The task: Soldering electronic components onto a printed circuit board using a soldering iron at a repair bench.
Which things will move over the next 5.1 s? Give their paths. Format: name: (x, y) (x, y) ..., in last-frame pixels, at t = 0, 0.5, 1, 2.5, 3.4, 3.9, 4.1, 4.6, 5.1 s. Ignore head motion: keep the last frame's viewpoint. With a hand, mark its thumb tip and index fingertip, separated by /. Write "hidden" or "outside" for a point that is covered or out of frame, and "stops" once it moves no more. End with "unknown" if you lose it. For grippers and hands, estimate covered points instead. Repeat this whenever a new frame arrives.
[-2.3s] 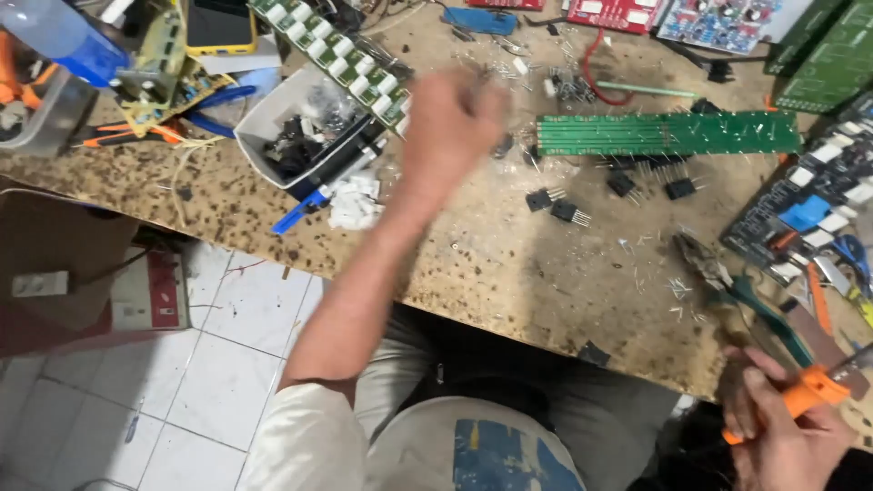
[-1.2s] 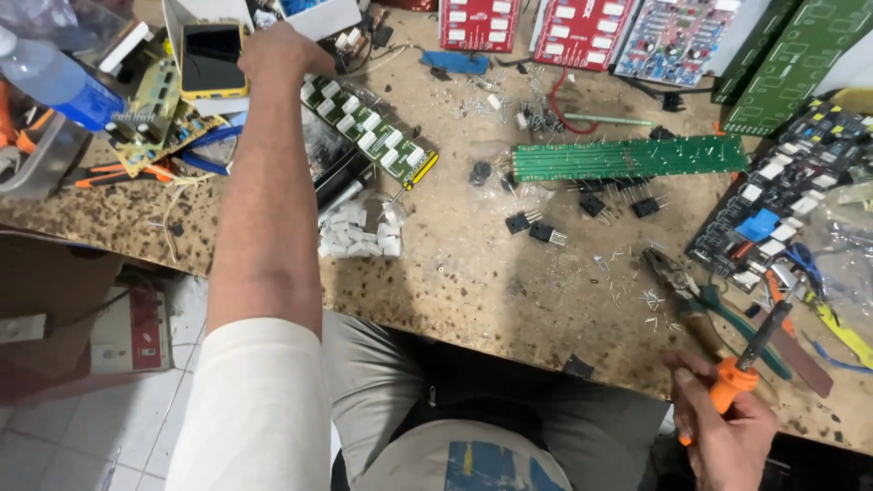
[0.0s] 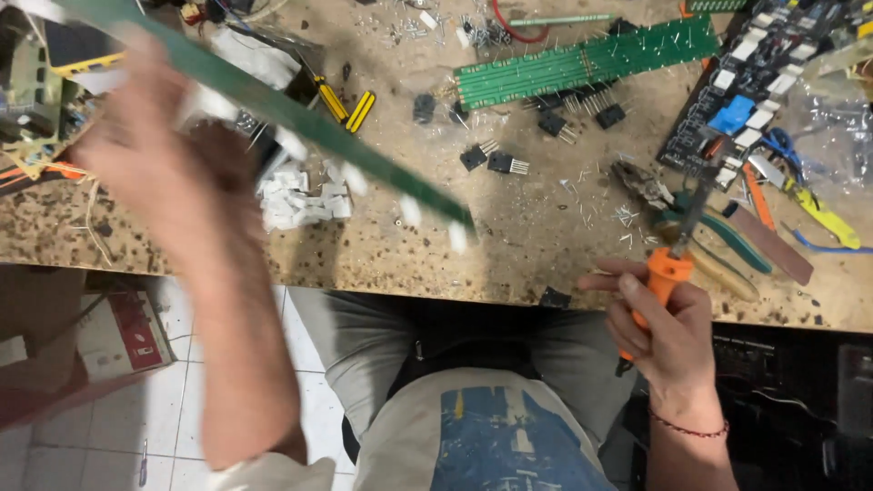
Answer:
orange-handled soldering iron: (667, 269) (585, 293) (624, 280) (625, 304) (656, 309) (671, 312) (686, 312) (675, 311) (673, 307)
long green circuit board with white resistors: (266, 106) (359, 175) (434, 243) (440, 255) stops
thin solder wire: hidden hidden hidden (549, 342) (566, 338) (532, 283) (543, 263) (551, 250) (553, 251)
left hand: (124, 32)/(167, 97) (345, 208)/(355, 192) (392, 260)/(384, 262) (542, 366)/(544, 374) (532, 366)/(546, 342) (514, 298)/(525, 288) (519, 279)/(530, 270) (526, 268)/(538, 257) (526, 269)/(538, 258)
right hand: (630, 279)/(602, 262) (556, 305)/(538, 309) (581, 295)/(583, 281) (570, 323)/(569, 317) (598, 323)/(591, 316) (664, 339)/(689, 317) (693, 334)/(700, 313) (684, 329)/(693, 304) (680, 327)/(691, 303)

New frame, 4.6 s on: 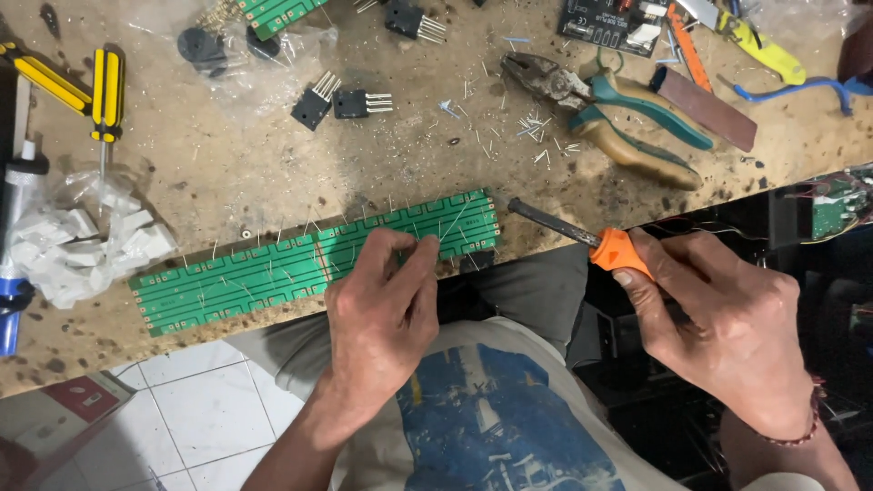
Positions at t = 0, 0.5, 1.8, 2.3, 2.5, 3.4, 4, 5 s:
orange-handled soldering iron: (614, 251) (611, 249) (604, 259) (628, 261) (638, 260) (624, 248) (623, 238) (657, 234)
thin solder wire: (449, 228) (452, 227) (457, 215) (442, 230) (452, 237) (461, 234) (461, 232) (464, 247)
left hand: (424, 262)/(435, 245) (425, 261)/(436, 244) (433, 248)/(446, 236) (417, 261)/(427, 247) (428, 266)/(437, 255) (436, 262)/(451, 252) (436, 259)/(452, 252) (442, 279)/(452, 262)
right hand: (627, 272)/(633, 237) (622, 272)/(630, 238) (620, 280)/(626, 261) (637, 288)/(653, 264) (651, 289)/(666, 259) (642, 272)/(652, 251) (640, 257)/(655, 244) (681, 261)/(694, 231)

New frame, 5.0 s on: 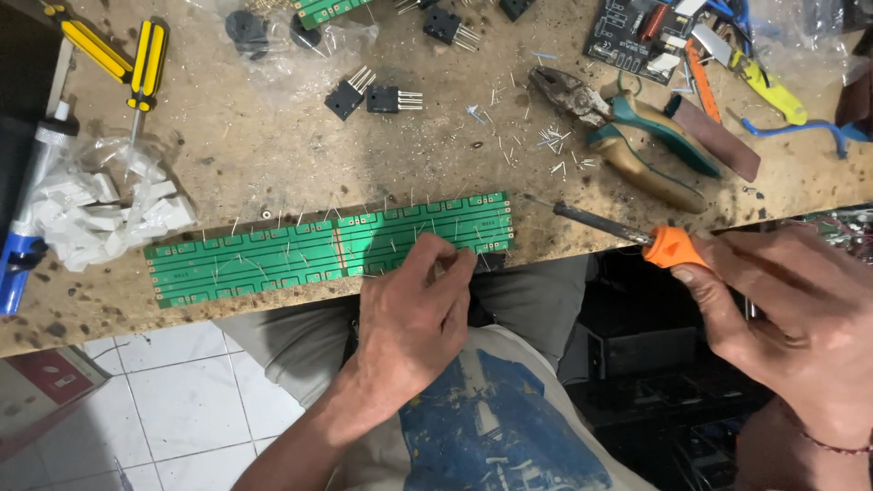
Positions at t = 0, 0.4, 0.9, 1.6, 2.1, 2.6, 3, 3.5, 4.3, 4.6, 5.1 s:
orange-handled soldering iron: (667, 247) (636, 251) (635, 246) (650, 243) (637, 262) (630, 269) (626, 279) (614, 293) (592, 319) (594, 319) (652, 303)
thin solder wire: (482, 243) (484, 227) (485, 222) (483, 234) (486, 233) (488, 231) (488, 230) (488, 227) (493, 225) (492, 228) (490, 256)
left hand: (457, 273)/(469, 256) (459, 249)/(470, 243) (457, 248)/(472, 244) (453, 260)/(471, 249) (455, 257)/(474, 246) (458, 254)/(478, 247) (458, 256)/(478, 248) (466, 247)/(481, 242) (473, 243)/(486, 241) (469, 247)/(483, 246) (465, 275)/(477, 257)
right hand: (688, 274)/(703, 246) (652, 269)/(667, 257) (656, 270)/(667, 247) (667, 268)/(688, 246) (658, 280)/(669, 262) (649, 292)/(658, 266) (644, 304)/(651, 271) (632, 330)/(637, 292) (590, 350)/(609, 332) (593, 352)/(614, 331) (669, 336)/(677, 305)

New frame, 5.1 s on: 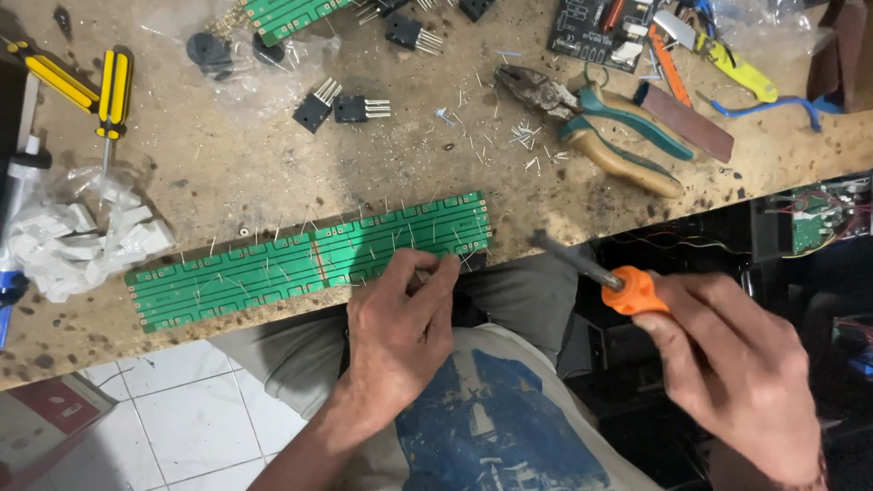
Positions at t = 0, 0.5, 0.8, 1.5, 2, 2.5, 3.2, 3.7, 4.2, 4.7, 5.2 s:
orange-handled soldering iron: (629, 291) (619, 279) (619, 278) (618, 276) (617, 277) (645, 273) (618, 276) (617, 274) (622, 273) (621, 275) (595, 277)
thin solder wire: (467, 256) (468, 264) (469, 264) (471, 261) (473, 259) (459, 261) (470, 258) (472, 258) (450, 266) stops
left hand: (444, 278)/(453, 258) (454, 277)/(455, 266) (453, 276)/(456, 266) (457, 271)/(460, 261) (458, 268)/(462, 260) (442, 283)/(451, 270) (453, 282)/(461, 262) (451, 279)/(463, 264) (435, 282)/(439, 271) (433, 283)/(433, 270) (432, 282)/(430, 269)
right hand: (648, 322)/(654, 291) (637, 296)/(641, 279) (639, 297)/(639, 279) (638, 301)/(640, 277) (634, 298)/(638, 278) (658, 292)/(670, 274) (638, 296)/(642, 278) (640, 301)/(640, 276) (645, 299)/(648, 278) (638, 303)/(644, 280) (614, 302)/(616, 276)

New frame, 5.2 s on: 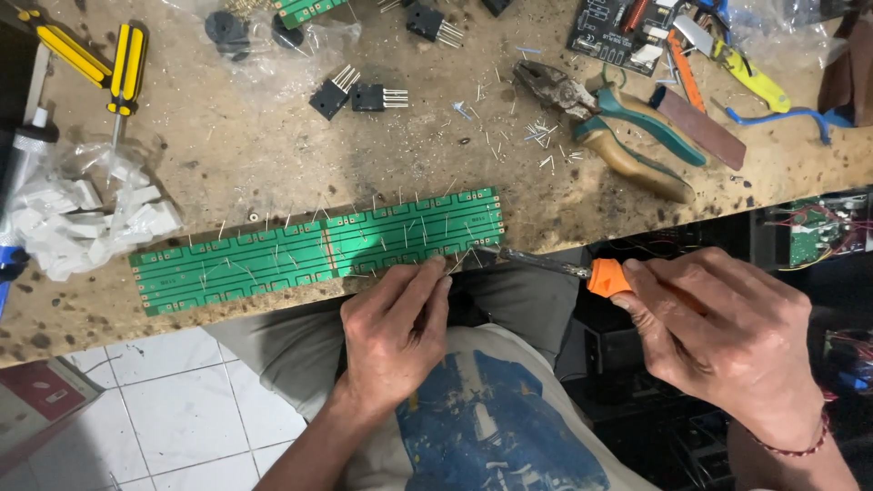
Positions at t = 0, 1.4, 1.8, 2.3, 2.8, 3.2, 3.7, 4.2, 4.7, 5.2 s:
orange-handled soldering iron: (607, 278) (605, 280) (640, 276) (613, 275) (597, 280) (590, 289) (579, 304) (565, 320) (553, 328) (544, 334)
thin solder wire: (458, 263) (465, 257) (445, 256) (455, 246) (452, 244) stops
left hand: (444, 276)/(442, 262) (456, 266)/(455, 257) (423, 277)/(437, 260) (428, 270)/(443, 252) (442, 258)/(441, 255) (445, 256)/(443, 251) (446, 254)/(443, 252) stops
right hand: (626, 303)/(628, 277) (629, 301)/(627, 278) (662, 300)/(668, 276) (626, 292)/(641, 280) (612, 305)/(620, 272) (605, 314)/(610, 283) (591, 339)/(599, 302) (583, 360)/(585, 322) (562, 360)/(571, 334) (550, 364)/(561, 342)

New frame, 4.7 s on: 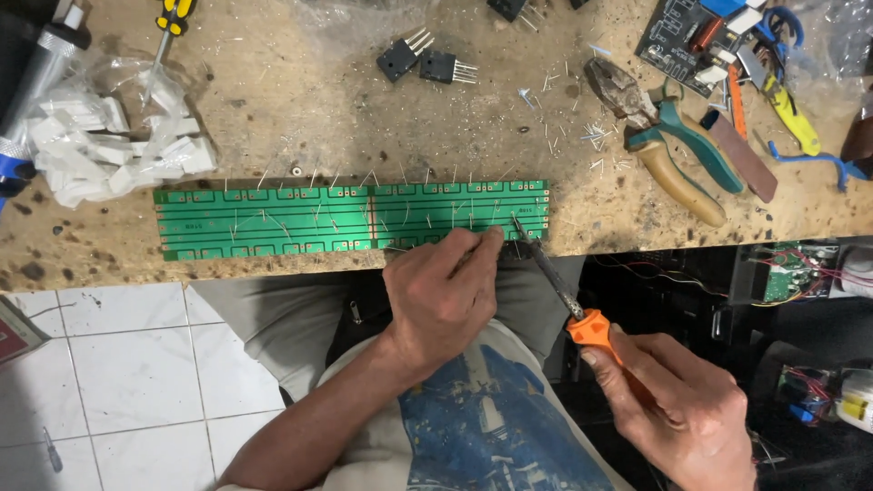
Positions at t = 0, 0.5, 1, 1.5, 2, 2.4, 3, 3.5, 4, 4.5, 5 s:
orange-handled soldering iron: (589, 329) (582, 333) (617, 339) (632, 312) (627, 308) (623, 306) (621, 301) (629, 296) (632, 296) (654, 302) (698, 259)
thin solder wire: (506, 225) (508, 224) (485, 229) (473, 239) (441, 262) (443, 260) (446, 261) (453, 269) (457, 259) (448, 252) (475, 215)
left hand: (494, 236)/(499, 233) (497, 233)/(501, 233) (470, 239)/(479, 235) (459, 252)/(462, 245) (411, 273)/(417, 255) (423, 267)/(412, 261) (427, 268)/(415, 262) (422, 292)/(433, 268) (436, 278)/(434, 274) (426, 265)/(426, 260) (465, 252)/(472, 219)
right hand: (595, 361)/(607, 337) (585, 363)/(598, 343) (615, 364)/(628, 350) (635, 339)/(646, 307) (640, 340)/(647, 305) (631, 332)/(641, 306) (630, 324)/(638, 303) (650, 332)/(646, 292) (661, 341)/(654, 288) (674, 335)/(671, 288) (704, 285)/(721, 246)

